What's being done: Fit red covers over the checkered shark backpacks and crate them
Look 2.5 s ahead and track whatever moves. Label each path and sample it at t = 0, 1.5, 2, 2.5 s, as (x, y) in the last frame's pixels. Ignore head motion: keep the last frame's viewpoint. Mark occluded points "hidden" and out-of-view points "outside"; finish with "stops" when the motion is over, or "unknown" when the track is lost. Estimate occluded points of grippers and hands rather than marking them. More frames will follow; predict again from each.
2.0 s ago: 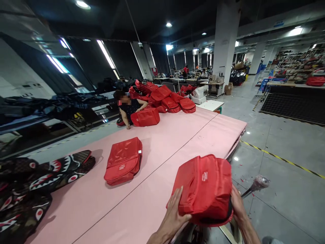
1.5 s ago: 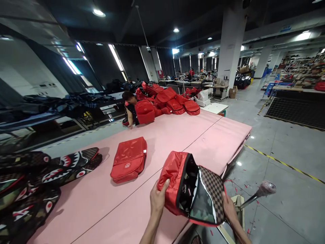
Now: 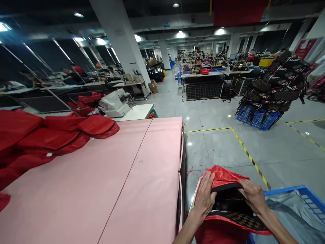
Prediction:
checkered shark backpack with red lining: (226, 203) hidden (218, 207) (211, 203)

